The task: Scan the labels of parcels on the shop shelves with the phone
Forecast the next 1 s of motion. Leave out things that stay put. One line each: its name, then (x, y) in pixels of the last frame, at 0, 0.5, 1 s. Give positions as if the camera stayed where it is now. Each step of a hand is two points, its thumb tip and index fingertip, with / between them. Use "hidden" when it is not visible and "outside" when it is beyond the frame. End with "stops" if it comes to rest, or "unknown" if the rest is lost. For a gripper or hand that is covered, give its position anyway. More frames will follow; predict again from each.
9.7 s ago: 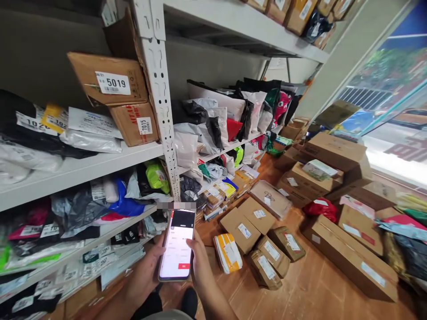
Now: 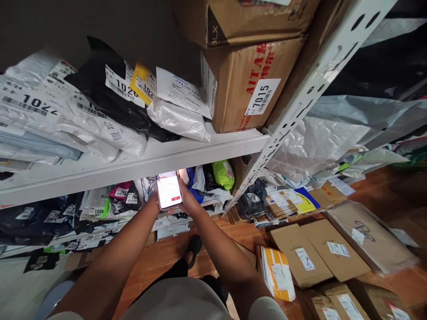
smartphone with lit screen: (169, 190) (172, 192) (193, 203)
right hand: (178, 178)/(167, 177) (175, 203)/(176, 181) (194, 228)/(197, 191)

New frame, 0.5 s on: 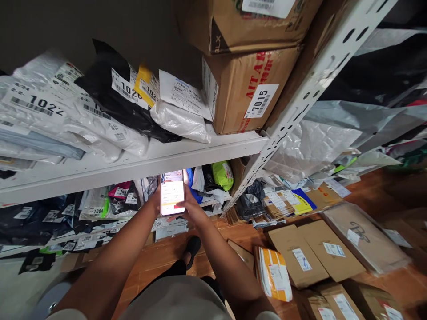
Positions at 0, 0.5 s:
smartphone with lit screen: (173, 192) (193, 202)
right hand: (176, 203)/(176, 181) (194, 227)/(197, 191)

